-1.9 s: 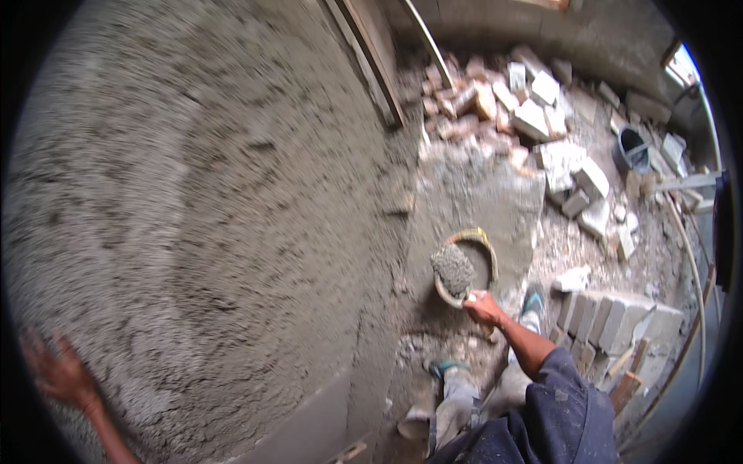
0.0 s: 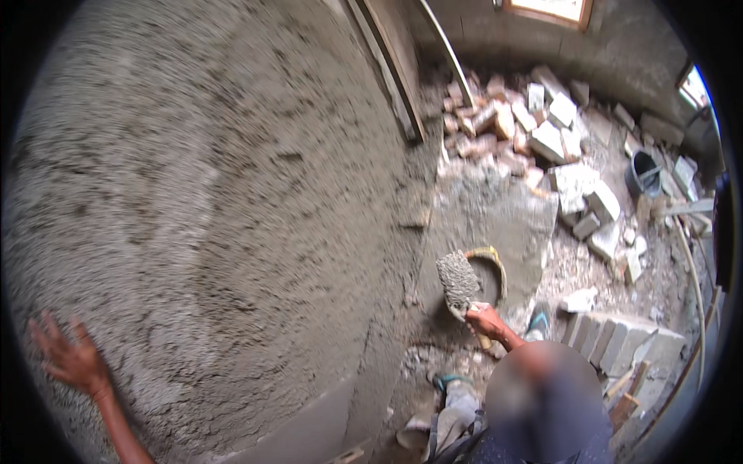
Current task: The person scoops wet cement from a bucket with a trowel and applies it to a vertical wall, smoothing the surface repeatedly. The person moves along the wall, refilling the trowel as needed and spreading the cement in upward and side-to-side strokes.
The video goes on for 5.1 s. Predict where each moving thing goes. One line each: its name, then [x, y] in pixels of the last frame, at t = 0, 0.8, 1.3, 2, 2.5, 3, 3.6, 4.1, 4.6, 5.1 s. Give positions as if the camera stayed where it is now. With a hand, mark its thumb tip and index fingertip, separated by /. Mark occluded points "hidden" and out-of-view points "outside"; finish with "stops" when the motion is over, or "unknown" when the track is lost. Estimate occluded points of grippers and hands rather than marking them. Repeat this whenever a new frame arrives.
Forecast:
steel trowel with wooden handle: [463, 292] [286, 211] [490, 284] [452, 256] outside [335, 34] outside [358, 42] [493, 307] [477, 298]
right hand: [468, 314]/[468, 315] [318, 243]/[319, 229] [489, 303]/[491, 303] [455, 281]/[452, 283] outside [326, 39]/[319, 50] outside [325, 89]/[336, 85] [493, 330]/[501, 327] [480, 310]/[484, 308]

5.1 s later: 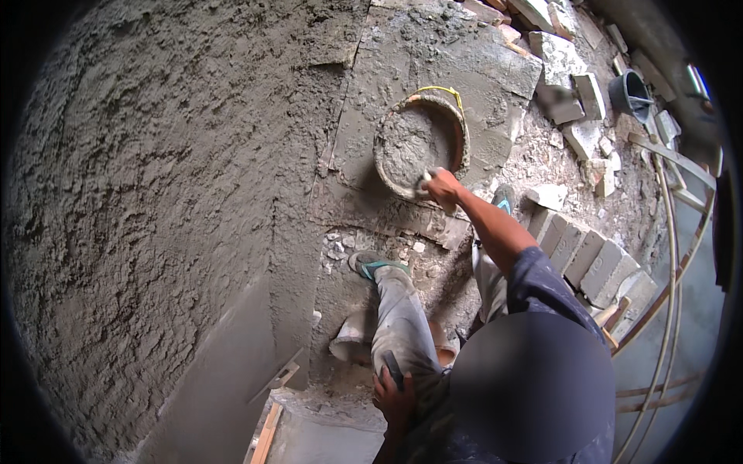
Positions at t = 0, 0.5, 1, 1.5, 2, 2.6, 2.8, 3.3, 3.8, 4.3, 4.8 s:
steel trowel with wooden handle: [423, 171] [430, 175] hidden [337, 227] [421, 169] [458, 86] hidden [35, 156] [446, 148] [436, 180] hidden
left hand: [410, 375]/[385, 368] [386, 361]/[382, 358] [345, 361]/[350, 358] [381, 361]/[368, 355] [400, 368]/[375, 367] [374, 351]/[370, 349] [365, 355]/[366, 354] [367, 361]/[365, 361] [404, 372]/[380, 368] [401, 364]/[376, 360] [372, 347]/[357, 340]
right hand: [428, 187]/[433, 185] [440, 220]/[438, 218] unknown

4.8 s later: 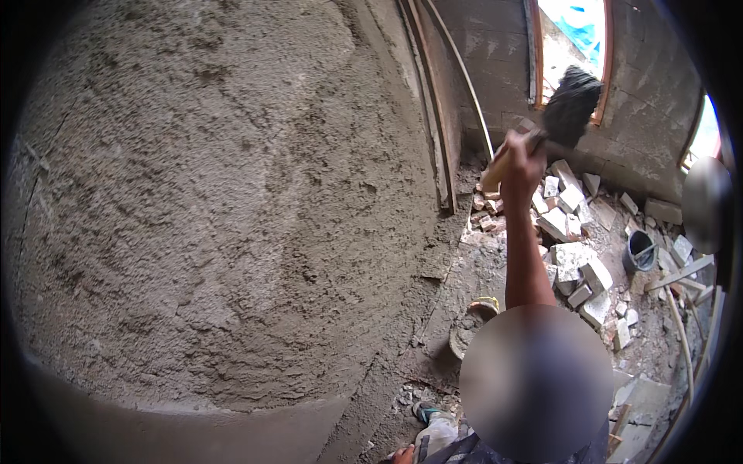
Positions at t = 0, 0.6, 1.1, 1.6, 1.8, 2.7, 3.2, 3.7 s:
steel trowel with wooden handle: [555, 125] [412, 332] [471, 347] [478, 330] [511, 242] [486, 343] [475, 342] [475, 283]
left hand: [418, 439]/[407, 441] [429, 449]/[417, 450] [438, 463]/[421, 459] [430, 450]/[417, 452] [416, 444]/[411, 447] [440, 457]/[421, 452] [439, 459]/[420, 456] [409, 440]/[404, 443]
right hand: [511, 141]/[515, 139] [420, 358]/[425, 350] [478, 358]/[480, 358] [477, 344]/[476, 346] [502, 265]/[499, 265] [482, 361]/[487, 364] [481, 360]/[484, 353] [475, 309]/[469, 310]

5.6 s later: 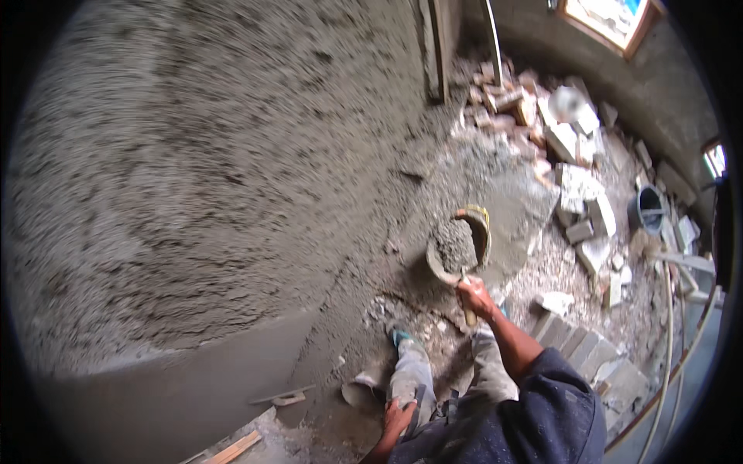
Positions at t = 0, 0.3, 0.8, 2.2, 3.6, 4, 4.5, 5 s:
steel trowel with wooden handle: [460, 261] [576, 146] [232, 277] [447, 238] [514, 261] [491, 289] [472, 308] [463, 331]
left hand: [414, 403]/[397, 398] [377, 382]/[375, 382] [360, 395]/[360, 397] [380, 384]/[377, 384] [399, 415]/[401, 419] [393, 419]/[405, 422] [389, 404]/[385, 406] [338, 411]/[341, 412]
right hand: [458, 284]/[460, 288] [518, 169]/[517, 162] [260, 305]/[262, 289] [448, 265]/[441, 265] [511, 282]/[513, 286] [492, 316]/[497, 318] [471, 334]/[476, 337] [458, 358]/[462, 358]

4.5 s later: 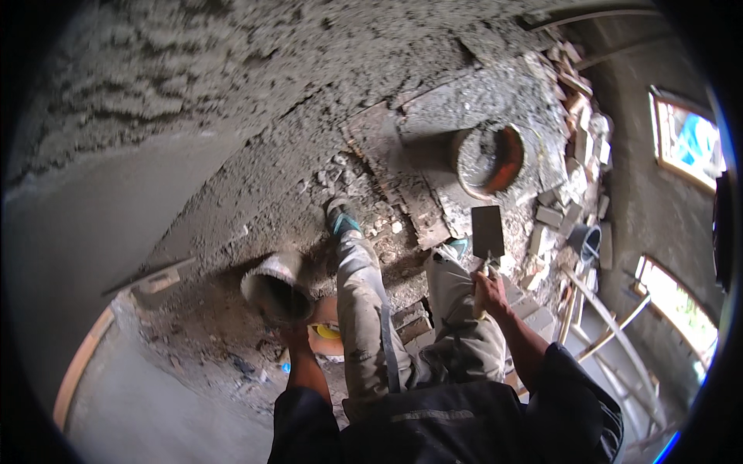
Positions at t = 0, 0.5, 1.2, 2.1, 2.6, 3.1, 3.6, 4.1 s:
steel trowel with wooden handle: [488, 244] [473, 267] [481, 262] [560, 267] [573, 245] [544, 149] [517, 144] [606, 221]
orange cement bucket with yellow handle: [488, 161] [488, 161] [488, 161] [488, 161] [488, 161] [488, 161] [482, 160] [494, 253]
empty grey cement-coated bucket: [279, 291] [277, 298] [273, 288] [541, 260] [539, 239] stops
left hand: [304, 320]/[295, 320] [233, 320]/[232, 319] [269, 299]/[262, 304] [546, 257]/[530, 258] [382, 316]/[366, 315] [367, 349]/[338, 340] [356, 349]/[331, 338] [361, 316]/[349, 315]
right hand: [476, 274]/[476, 278] [457, 299]/[457, 299] [470, 292]/[469, 295] [543, 291]/[540, 284] [559, 247]/[557, 250] [530, 160]/[527, 162] [507, 168]/[505, 164] [570, 257]/[556, 261]

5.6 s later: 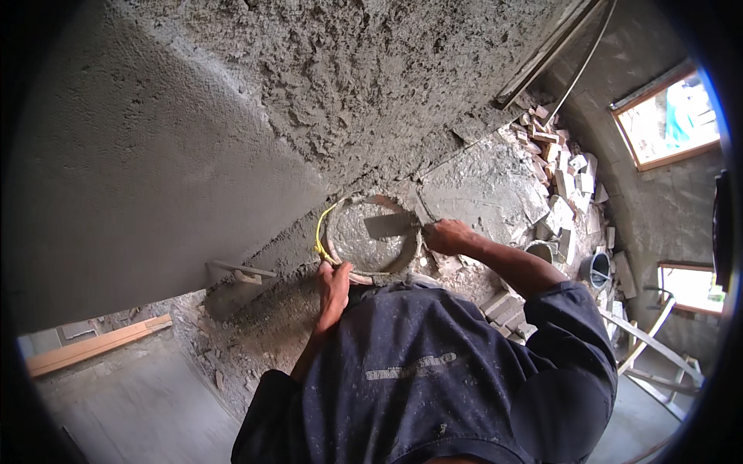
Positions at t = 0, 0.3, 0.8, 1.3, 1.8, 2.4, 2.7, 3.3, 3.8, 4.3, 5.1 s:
steel trowel with wooden handle: [402, 226] [377, 249] [392, 234] [596, 176] [367, 107] [352, 256] [376, 251] [544, 101] [354, 237] [354, 261] [369, 77]
orange cement bucket with yellow handle: [371, 237] [365, 233] [349, 225] [325, 222] [308, 226] [341, 242] [337, 237] [325, 241] [326, 244] [335, 245] [320, 245]
left hand: [348, 265]/[344, 267] [345, 263]/[342, 267] [327, 254]/[323, 254] [297, 243]/[294, 240] [277, 249]/[273, 246] [302, 264]/[300, 260] [304, 260]/[301, 257] [292, 267]/[291, 261] [298, 274]/[295, 275] [303, 274]/[301, 270] [290, 272]/[287, 272]
right hand: [428, 238]/[430, 233] [392, 259]/[389, 254] [401, 248]/[399, 256] [565, 157]/[564, 158] [328, 145]/[341, 142] [364, 273]/[364, 273] [381, 269]/[377, 276] [498, 79]/[500, 84] [372, 262]/[374, 258] [369, 284]/[371, 290] [357, 112]/[362, 114]

